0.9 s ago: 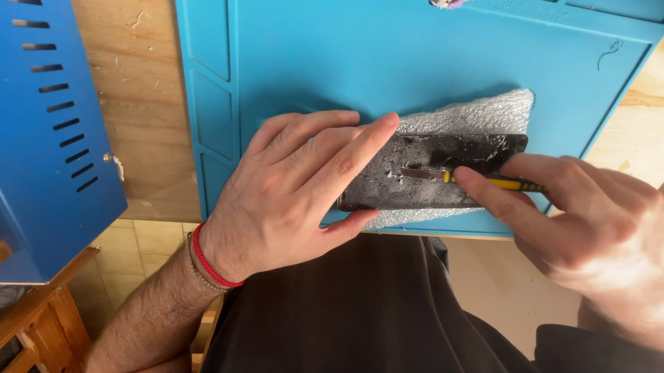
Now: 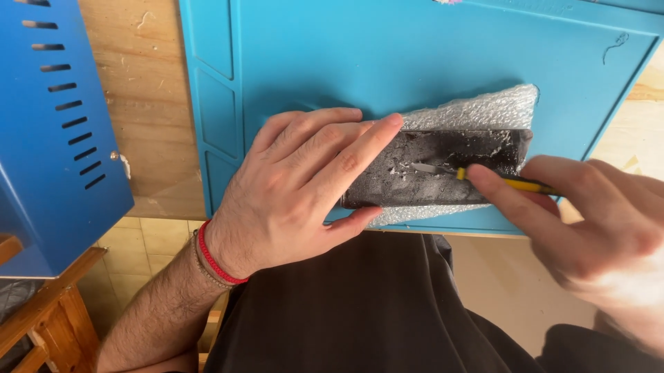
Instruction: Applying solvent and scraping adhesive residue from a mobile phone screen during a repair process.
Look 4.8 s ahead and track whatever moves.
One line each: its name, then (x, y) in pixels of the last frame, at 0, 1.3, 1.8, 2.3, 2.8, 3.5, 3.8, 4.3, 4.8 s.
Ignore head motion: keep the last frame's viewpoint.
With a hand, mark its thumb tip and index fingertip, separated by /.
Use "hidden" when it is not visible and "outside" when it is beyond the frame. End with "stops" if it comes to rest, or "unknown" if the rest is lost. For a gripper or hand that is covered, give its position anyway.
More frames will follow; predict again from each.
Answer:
black phone screen: (436, 167) (466, 160) (460, 152) (465, 154) (469, 153) stops
yellow and black scraper tool: (519, 184) (583, 179) (576, 161) (555, 187) (521, 223) (471, 258) (501, 224) (528, 203) (519, 205)
left hand: (380, 192)/(392, 121) (434, 223)/(406, 137) (434, 214)/(409, 141) (435, 216)/(410, 142) (433, 209)/(410, 143) (429, 213)/(410, 144) (439, 217)/(406, 141) (435, 213)/(407, 142) (434, 214)/(408, 142)
right hand: (545, 170)/(478, 166) (543, 173)/(590, 165) (522, 142)/(554, 152) (505, 162)/(543, 171) (469, 186)/(486, 185) (437, 215)/(469, 238) (440, 207)/(479, 200) (478, 167)/(470, 179) (475, 174)/(472, 181)

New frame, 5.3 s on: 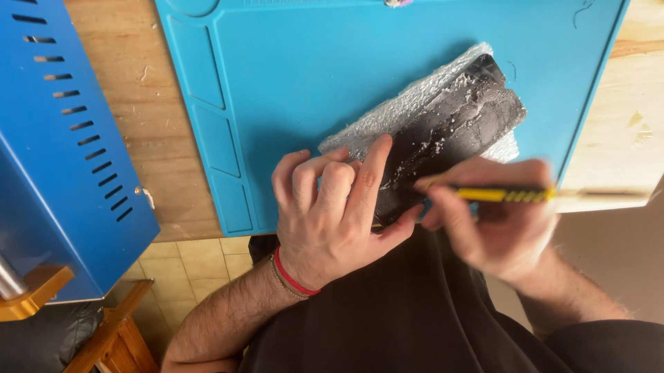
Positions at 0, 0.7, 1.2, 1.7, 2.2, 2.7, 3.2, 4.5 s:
yellow and black scraper tool: (496, 194) (577, 143) (524, 168) (509, 191) (582, 142) (568, 151) (491, 201) (597, 130)
right hand: (444, 167)/(433, 178) (491, 139)/(521, 139) (458, 161)/(459, 162) (464, 164)/(466, 168) (500, 133)/(527, 143) (483, 148)/(491, 157) (448, 174)/(440, 180) (513, 130)/(542, 142)

